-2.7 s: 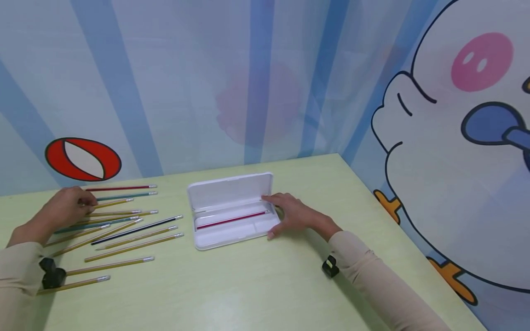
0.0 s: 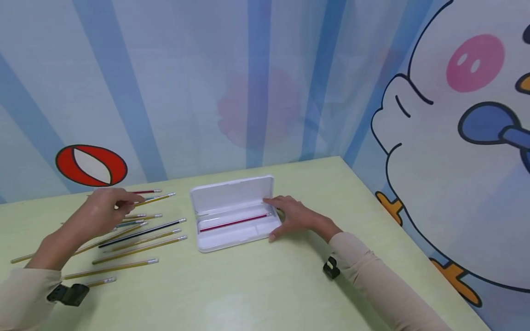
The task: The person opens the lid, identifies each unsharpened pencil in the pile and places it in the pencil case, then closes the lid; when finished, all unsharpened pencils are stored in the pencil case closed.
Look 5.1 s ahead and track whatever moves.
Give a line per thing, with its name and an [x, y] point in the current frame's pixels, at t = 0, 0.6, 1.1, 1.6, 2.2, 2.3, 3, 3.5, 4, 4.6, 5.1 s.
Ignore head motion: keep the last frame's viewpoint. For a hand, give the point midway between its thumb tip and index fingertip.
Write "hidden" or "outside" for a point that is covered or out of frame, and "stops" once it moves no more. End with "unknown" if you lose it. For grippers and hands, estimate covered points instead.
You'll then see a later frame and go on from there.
yellow unsharpened pencil: [139, 203] [163, 223] [182, 230] [201, 225] [221, 218] [224, 219] [233, 217] [237, 222] stops
left hand: [149, 202] [170, 220] [190, 227] [206, 223] [227, 215] [229, 214] [237, 211] stops

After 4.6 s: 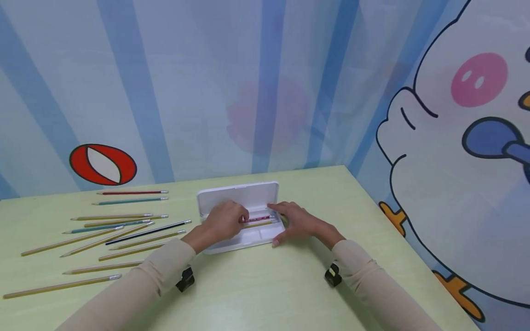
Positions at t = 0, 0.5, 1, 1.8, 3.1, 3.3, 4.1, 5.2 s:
left hand: [247, 218] [244, 216] [230, 221] [167, 214] [135, 215] [138, 215] [142, 216] [144, 216]

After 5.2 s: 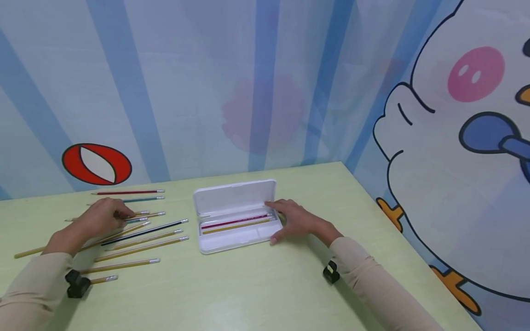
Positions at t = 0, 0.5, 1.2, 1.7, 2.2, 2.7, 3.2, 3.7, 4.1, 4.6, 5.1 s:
yellow unsharpened pencil: [123, 219] [123, 219] [123, 219] [126, 216] [131, 213] [145, 213] [162, 221] [185, 226] [207, 227] [221, 223] [232, 225]
left hand: [141, 215] [140, 216] [141, 216] [143, 213] [148, 208] [159, 210] [173, 220] [195, 223] [214, 222] [230, 219] [238, 219]

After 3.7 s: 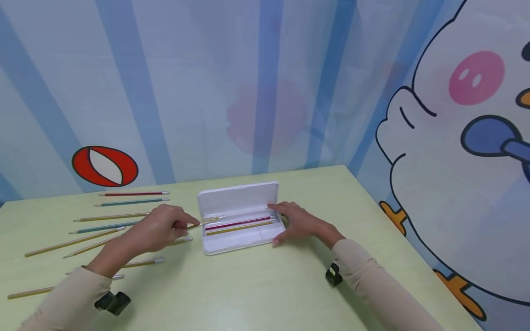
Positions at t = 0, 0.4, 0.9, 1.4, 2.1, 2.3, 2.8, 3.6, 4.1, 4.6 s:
yellow unsharpened pencil: [189, 227] [210, 228] [225, 224] [235, 226] [242, 225] stops
left hand: [199, 224] [217, 223] [233, 220] [241, 221] [247, 220] [248, 219] [251, 220] [250, 218] [231, 215] [198, 220]

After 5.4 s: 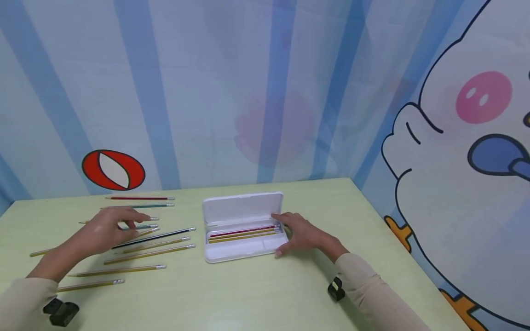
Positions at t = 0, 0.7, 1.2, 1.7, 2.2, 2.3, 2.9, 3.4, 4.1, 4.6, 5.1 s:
left hand: [155, 223] [115, 230] [101, 234] [98, 236] [99, 235] [99, 236] [105, 235] stops

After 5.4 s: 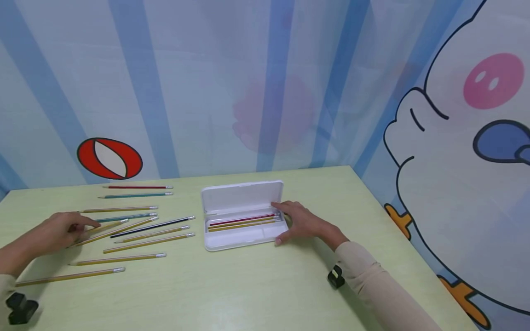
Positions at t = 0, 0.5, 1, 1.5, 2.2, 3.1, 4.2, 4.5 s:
yellow unsharpened pencil: [81, 234] [79, 230] [97, 224] [124, 220] [157, 223] [207, 220] [238, 218] [241, 218]
left hand: [107, 226] [102, 222] [120, 216] [143, 214] [172, 216] [216, 213] [244, 210] [246, 211]

